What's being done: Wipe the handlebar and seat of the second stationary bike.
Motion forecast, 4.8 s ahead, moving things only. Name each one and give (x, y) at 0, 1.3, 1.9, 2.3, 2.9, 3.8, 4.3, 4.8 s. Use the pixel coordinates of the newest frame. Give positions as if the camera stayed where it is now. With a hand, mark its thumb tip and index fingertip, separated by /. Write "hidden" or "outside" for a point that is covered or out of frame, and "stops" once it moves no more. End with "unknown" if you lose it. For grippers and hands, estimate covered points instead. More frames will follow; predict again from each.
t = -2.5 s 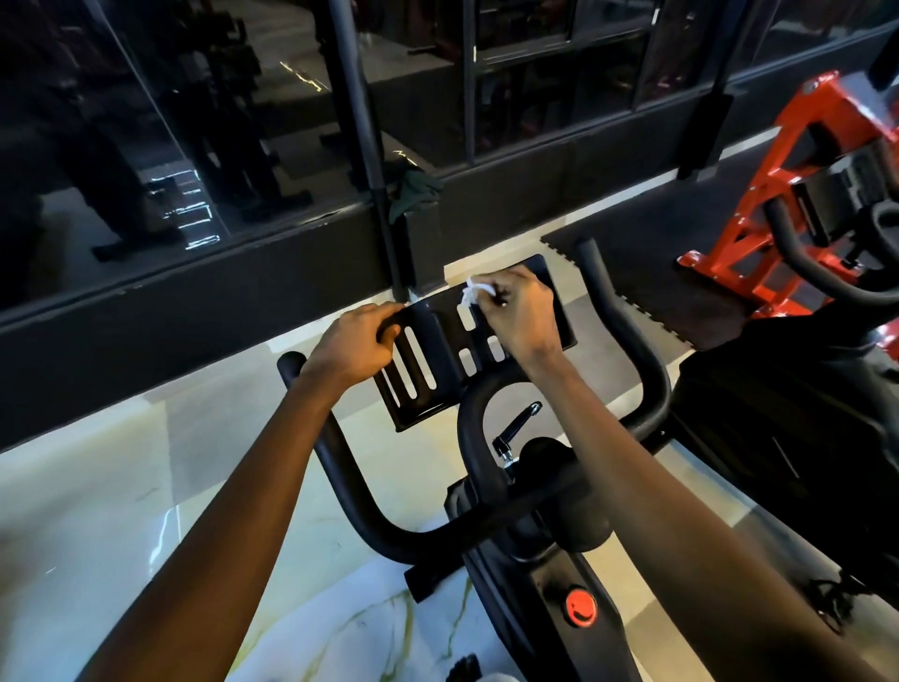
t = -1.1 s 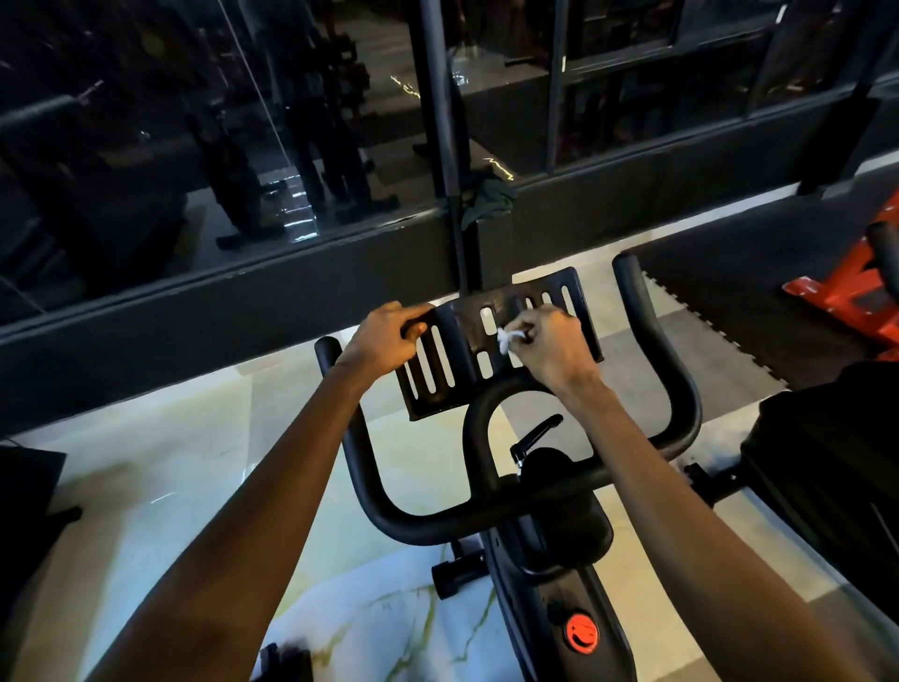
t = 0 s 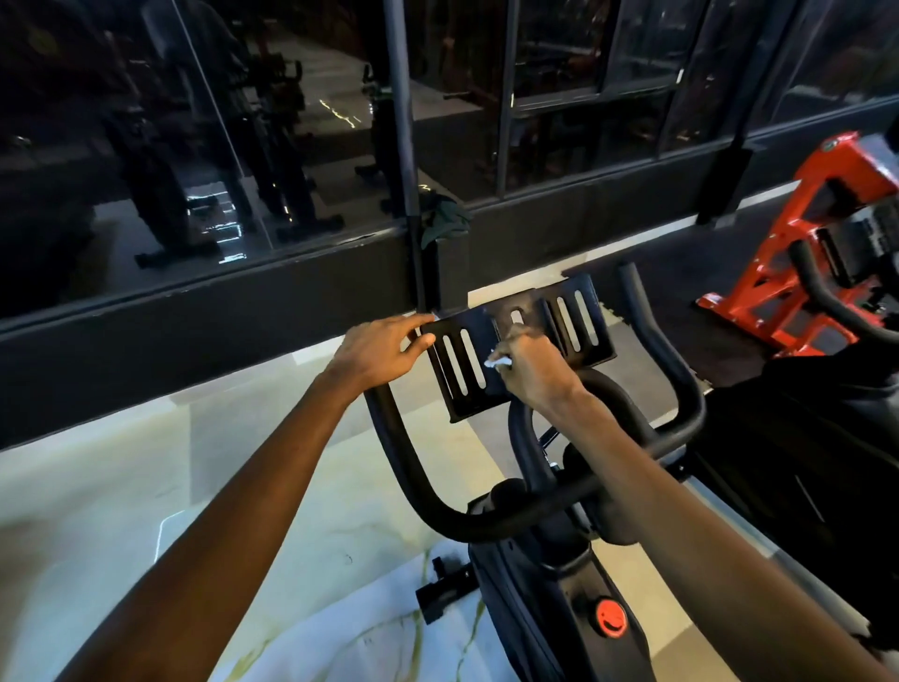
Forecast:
small white wipe: (497, 361) (445, 360) (474, 381) (463, 402) (533, 418) (562, 489) outside outside
left hand: (428, 333)/(433, 313) (416, 326)/(420, 314) (426, 335)/(423, 309) (426, 336)/(424, 309) (474, 419)/(482, 396) (479, 417)/(489, 397) (657, 483)/(680, 467) outside
right hand: (498, 360)/(490, 351) (448, 369)/(442, 366) (483, 383)/(481, 376) (472, 406)/(462, 410) (542, 435)/(534, 420) (578, 507)/(571, 499) outside outside

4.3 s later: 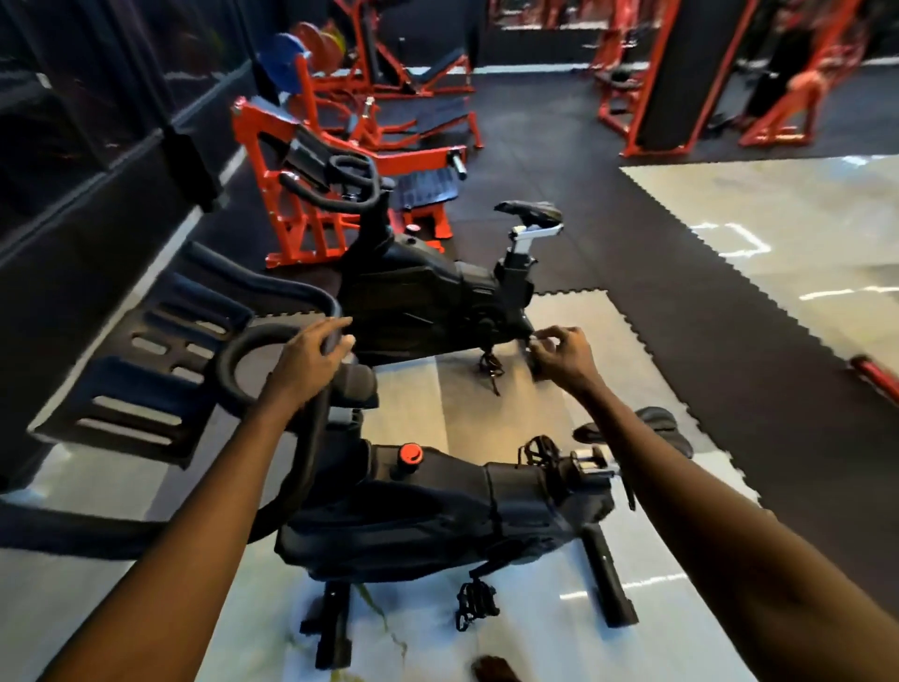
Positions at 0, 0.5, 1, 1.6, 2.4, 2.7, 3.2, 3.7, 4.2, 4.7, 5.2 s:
small white wipe: (534, 342) (677, 376) (685, 442) (658, 432) (635, 417) (614, 413) (633, 425) (659, 434) (670, 446) (667, 428) (665, 425)
left hand: (348, 342)/(349, 324) (504, 345)/(504, 329) (573, 400)/(574, 389) (587, 426)/(590, 421) (584, 429)/(584, 422) (560, 421)/(563, 425) (579, 417)/(583, 420) (607, 427)/(605, 418) (615, 434)/(603, 422) stops
right hand: (534, 347)/(537, 345) (672, 382)/(676, 385) (688, 445)/(689, 450) (656, 433)/(653, 437) (633, 412)/(633, 419) (610, 417)/(610, 416) (631, 428)/(633, 427) (658, 436)/(658, 436) (667, 448)/(667, 451) (673, 430)/(672, 429) (671, 431)/(662, 427)

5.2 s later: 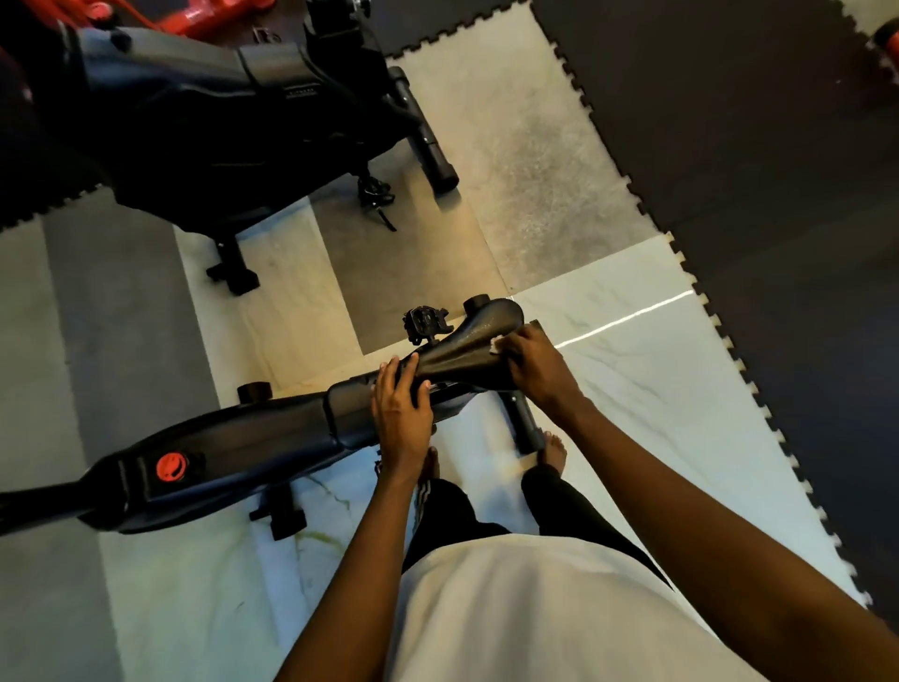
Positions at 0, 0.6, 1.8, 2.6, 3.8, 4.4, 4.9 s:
small white wipe: (497, 345) (500, 345) (477, 316) (490, 302) outside outside outside
left hand: (424, 383)/(411, 359) (443, 383)/(405, 361) (514, 372)/(474, 382) (513, 375)/(485, 389) (230, 214)/(166, 231) outside outside
right hand: (503, 354)/(496, 346) (508, 359)/(499, 344) (491, 312)/(478, 320) (496, 296)/(489, 304) outside outside outside

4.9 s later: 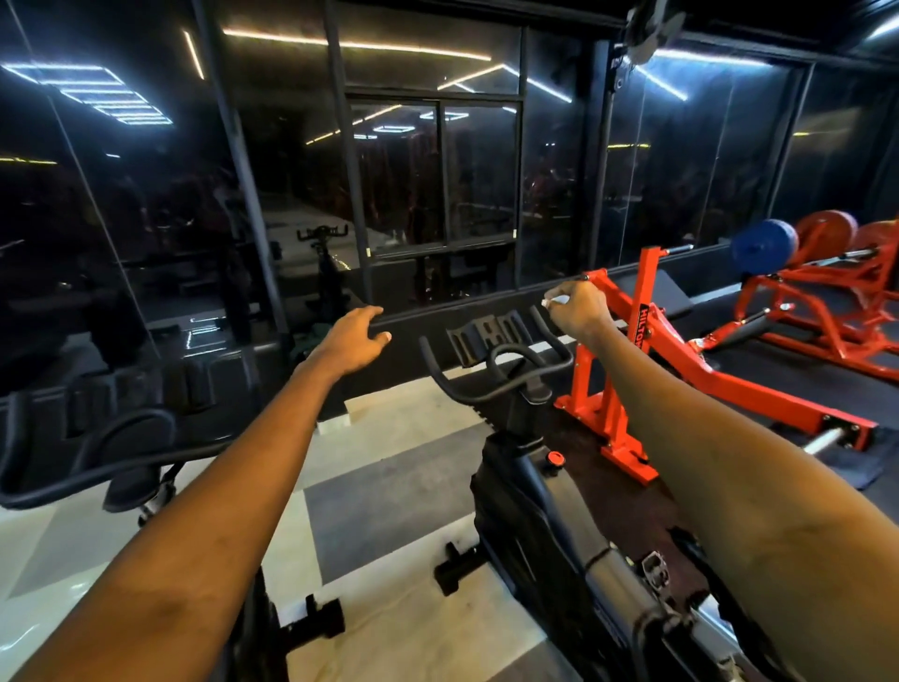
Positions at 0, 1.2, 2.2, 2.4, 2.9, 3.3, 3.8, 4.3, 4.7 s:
small white wipe: (555, 300) (505, 375) (492, 380) (468, 387) (458, 383) (458, 377) (454, 376) (452, 376) (439, 368)
left hand: (390, 334)/(379, 308) (445, 379)/(446, 370) (448, 390)/(455, 380) (448, 389)/(455, 381) (440, 387)/(448, 376) (425, 359)/(434, 350) (424, 343)/(431, 339) (424, 334)/(429, 339) (423, 332)/(429, 337)
right hand: (551, 303)/(548, 299) (509, 380)/(503, 378) (489, 388)/(489, 379) (465, 393)/(466, 387) (452, 392)/(455, 387) (454, 388)/(456, 377) (448, 381)/(450, 378) (445, 382)/(448, 379) (433, 374)/(444, 366)

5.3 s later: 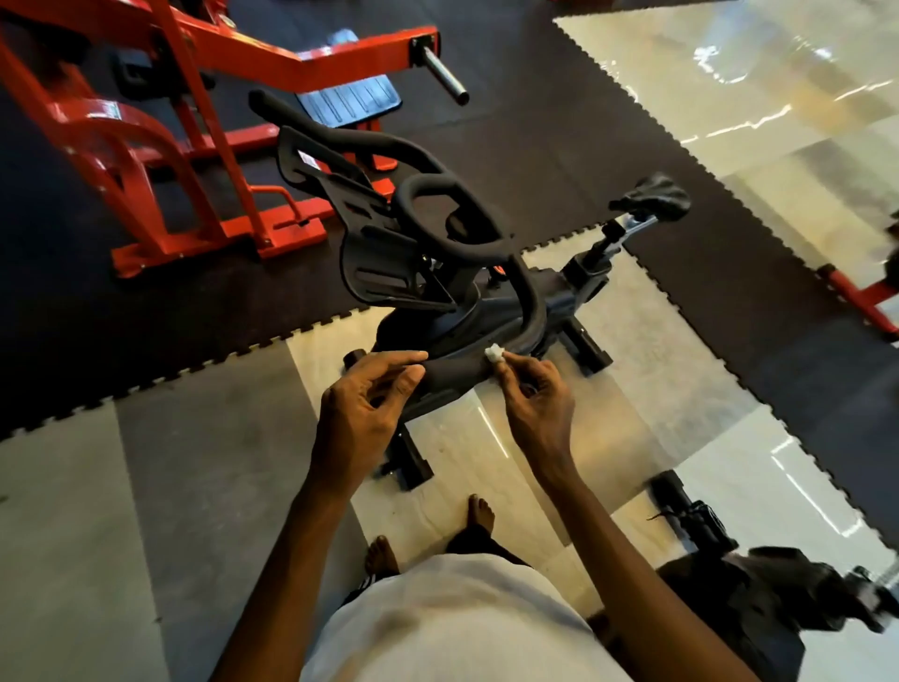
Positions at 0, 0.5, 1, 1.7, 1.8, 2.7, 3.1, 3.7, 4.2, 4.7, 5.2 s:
small white wipe: (494, 353) (464, 358) (460, 352) (498, 347) (486, 349) (532, 295) (539, 299) (528, 275) (518, 254) (505, 244) (502, 248)
left hand: (413, 373)/(420, 354) (417, 396)/(412, 356) (414, 394)/(406, 355) (432, 385)/(435, 349) (460, 383)/(452, 353) (526, 357)/(495, 343) (534, 344)/(509, 332) (549, 325)/(525, 304) (545, 282)/(501, 269) (542, 275)/(504, 271) (532, 273)/(502, 269)
right hand: (500, 370)/(499, 353) (476, 372)/(473, 354) (468, 363)/(466, 348) (506, 351)/(499, 337) (497, 354)/(491, 339) (548, 299)/(540, 283) (552, 301)/(544, 289) (536, 270)/(527, 262) (529, 249)/(520, 247) (515, 245)/(505, 245) (506, 245)/(497, 248)

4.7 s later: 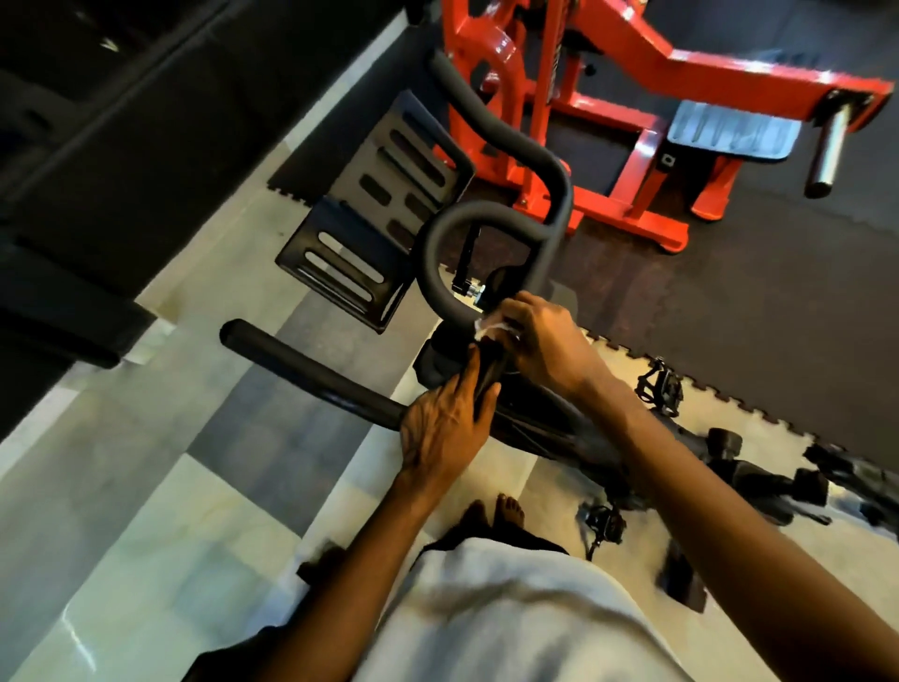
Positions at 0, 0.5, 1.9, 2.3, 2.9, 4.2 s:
small white wipe: (487, 328) (474, 327) (495, 332) (429, 280) (441, 220) (529, 243)
left hand: (493, 390)/(470, 352) (495, 381)/(471, 348) (499, 376)/(471, 358) (496, 373)/(467, 354) (505, 323)/(443, 298) (492, 308)/(437, 273)
right hand: (497, 339)/(488, 329) (482, 329)/(467, 322) (505, 326)/(490, 332) (440, 275)/(425, 273) (452, 221)/(439, 217) (545, 249)/(521, 245)

